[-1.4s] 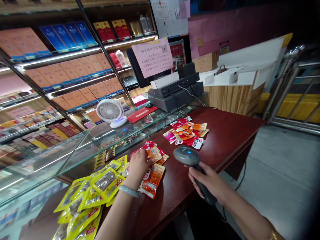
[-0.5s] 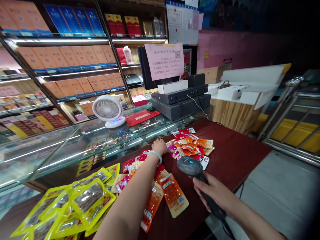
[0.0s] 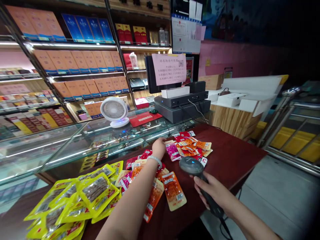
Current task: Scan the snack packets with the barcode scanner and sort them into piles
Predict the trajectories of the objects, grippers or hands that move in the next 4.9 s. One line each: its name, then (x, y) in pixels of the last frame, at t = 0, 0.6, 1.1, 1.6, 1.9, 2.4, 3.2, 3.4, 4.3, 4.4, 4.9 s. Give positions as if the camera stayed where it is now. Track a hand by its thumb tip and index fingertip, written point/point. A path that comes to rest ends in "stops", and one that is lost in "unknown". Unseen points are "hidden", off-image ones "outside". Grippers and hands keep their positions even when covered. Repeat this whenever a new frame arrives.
gray handheld barcode scanner: (197, 175) (183, 176) (201, 189) (213, 192) (203, 191) (189, 189) (215, 190) (217, 192) (208, 192) (206, 192) (210, 192)
magenta snack packet: (173, 151) (164, 159) (165, 167) (156, 167) hidden hidden hidden hidden hidden hidden hidden
orange snack packet: (187, 150) (187, 150) (187, 150) (186, 153) (178, 160) (169, 164) hidden hidden hidden hidden hidden
red snack packet with white label: hidden hidden hidden hidden hidden (187, 158) (187, 158) (187, 159) (164, 163) (159, 165) (159, 171)
left hand: (164, 143)/(165, 140) (156, 153)/(160, 150) (165, 157)/(164, 158) (180, 152)/(179, 156) (169, 156)/(171, 159) (161, 159)/(163, 163) (183, 156)/(177, 153) (186, 161)/(176, 151) (162, 165)/(156, 155) (154, 167)/(148, 157) (187, 171)/(187, 163)
right hand: (194, 176)/(195, 180) (179, 183)/(180, 186) (198, 192)/(197, 195) (210, 196)/(209, 199) (200, 195)/(203, 204) (185, 195)/(188, 200) (212, 194)/(214, 202) (215, 196)/(215, 202) (205, 196)/(207, 203) (204, 197)/(206, 203) (208, 197)/(209, 204)

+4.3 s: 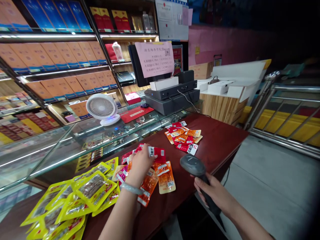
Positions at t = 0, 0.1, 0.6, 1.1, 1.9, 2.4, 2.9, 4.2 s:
gray handheld barcode scanner: (197, 173) (195, 173) (198, 173) (210, 170) (205, 169) (178, 161) (181, 154) (196, 163)
red snack packet with white label: (157, 154) (152, 156) (152, 161) (152, 161) (152, 161) hidden hidden hidden
red snack packet with white label: (189, 148) (189, 148) (189, 148) (183, 152) (183, 156) (153, 150) hidden hidden
orange snack packet: hidden hidden hidden (187, 143) (187, 143) (187, 143) (187, 143) (175, 148)
left hand: (155, 156)/(149, 148) (148, 158)/(142, 150) (179, 158)/(179, 151) (192, 164)/(193, 162) (182, 160)/(176, 156) (155, 154)/(147, 150) (167, 140)/(164, 140) (168, 149)/(168, 148)
right hand: (194, 177)/(196, 182) (193, 177)/(195, 182) (196, 177)/(198, 183) (208, 174)/(210, 180) (202, 172)/(201, 176) (176, 162)/(176, 166) (179, 156)/(179, 160) (194, 163)/(193, 168)

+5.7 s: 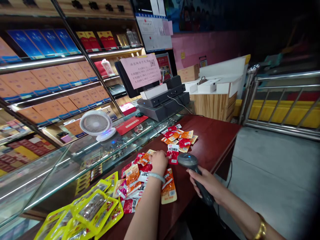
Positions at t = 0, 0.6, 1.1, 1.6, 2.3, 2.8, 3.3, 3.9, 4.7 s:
gray handheld barcode scanner: (192, 168) (183, 174) (184, 170) (187, 158) (192, 152) stops
red snack packet with white label: (173, 154) (167, 152) (153, 160) hidden hidden hidden hidden hidden hidden
red snack packet with white label: hidden hidden hidden hidden hidden (172, 134) (172, 134) (173, 132) (174, 142)
left hand: (169, 155)/(165, 157) (158, 152)/(159, 153) (147, 151)/(144, 152) (168, 150)/(166, 149) (170, 144)/(162, 140) (163, 145)/(158, 143) unknown
right hand: (189, 170)/(189, 174) (180, 178)/(182, 180) (182, 174)/(183, 177) (185, 160)/(185, 163) (190, 152)/(186, 154) (191, 153)/(188, 157) stops

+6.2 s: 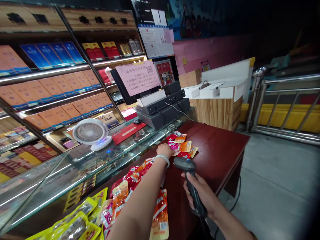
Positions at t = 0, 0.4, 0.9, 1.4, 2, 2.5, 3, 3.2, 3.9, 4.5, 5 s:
gray handheld barcode scanner: (189, 171) (189, 172) (188, 172) (188, 171) (187, 171) (187, 179) (186, 193) (191, 191) (209, 177) (195, 190) (203, 189)
magenta snack packet: (174, 147) (170, 150) (160, 163) (163, 174) stops
red snack packet with white label: (173, 137) (173, 137) (173, 137) (173, 137) (173, 138) (167, 155) (147, 176) (146, 180) hidden hidden hidden
orange snack packet: (185, 147) (185, 147) (185, 147) (185, 147) (185, 147) (185, 147) (185, 147) (185, 147) (179, 146) (161, 173) hidden
left hand: (177, 151)/(167, 147) (166, 150)/(163, 150) (154, 161)/(153, 160) (168, 143)/(166, 142) (172, 142)/(169, 139) (161, 154)/(160, 157) (139, 175)/(137, 178) (141, 173)/(139, 172) (178, 152)/(171, 147) (158, 177)/(154, 170) (171, 161)/(164, 160)
right hand: (187, 173)/(184, 176) (188, 172)/(184, 175) (188, 173)/(184, 176) (187, 173)/(183, 176) (187, 174)/(183, 178) (186, 181)/(183, 184) (185, 198)/(185, 201) (189, 194)/(188, 197) (207, 180)/(208, 188) (192, 199)/(194, 201) (201, 198)/(200, 194)

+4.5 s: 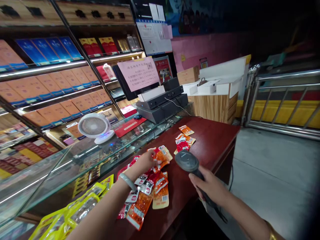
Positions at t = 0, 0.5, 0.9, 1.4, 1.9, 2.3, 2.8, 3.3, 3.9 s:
gray handheld barcode scanner: (190, 168) (198, 169) (205, 167) (196, 172) (195, 175) (195, 174) (199, 171) (193, 172) (199, 163)
red snack packet with white label: (182, 143) (182, 143) (182, 143) (172, 146) (146, 161) (145, 163) (142, 166) hidden hidden
orange snack packet: (182, 150) (182, 150) (182, 150) (182, 150) (182, 150) (182, 150) (182, 146) (165, 157) (173, 170)
left hand: (159, 162)/(155, 157) (170, 149)/(164, 149) (184, 146)/(176, 145) (170, 146)/(168, 149) (142, 160)/(141, 158) (171, 151)/(167, 150) (178, 148)/(174, 147) (160, 156)/(157, 154) (174, 149)/(170, 143)
right hand: (188, 174)/(190, 176) (196, 174)/(195, 173) (203, 172)/(202, 170) (194, 178)/(195, 179) (193, 182)/(192, 180) (194, 179)/(191, 177) (198, 176)/(196, 176) (192, 177)/(189, 175) (198, 168)/(195, 166)

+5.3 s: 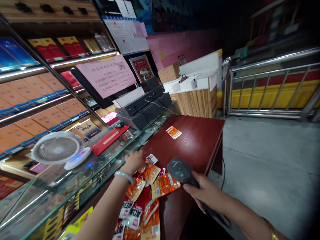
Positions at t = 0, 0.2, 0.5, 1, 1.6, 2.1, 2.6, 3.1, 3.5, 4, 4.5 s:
gray handheld barcode scanner: (183, 176) (185, 170) (189, 166) (193, 174) (194, 189) (177, 196) (178, 208) (180, 210) (181, 207) (185, 206) (184, 208)
orange snack packet: (174, 133) (174, 133) (175, 132) (169, 153) (168, 156) (155, 165) (151, 171) (145, 178) hidden hidden hidden
right hand: (183, 185)/(181, 180) (185, 179)/(182, 174) (187, 174)/(185, 170) (193, 183)/(189, 177) (193, 202)/(191, 196) (174, 214)/(176, 208) (175, 227)/(176, 214) (178, 231)/(178, 211) (180, 226)/(178, 205) (183, 226)/(181, 208) (183, 227)/(181, 212)

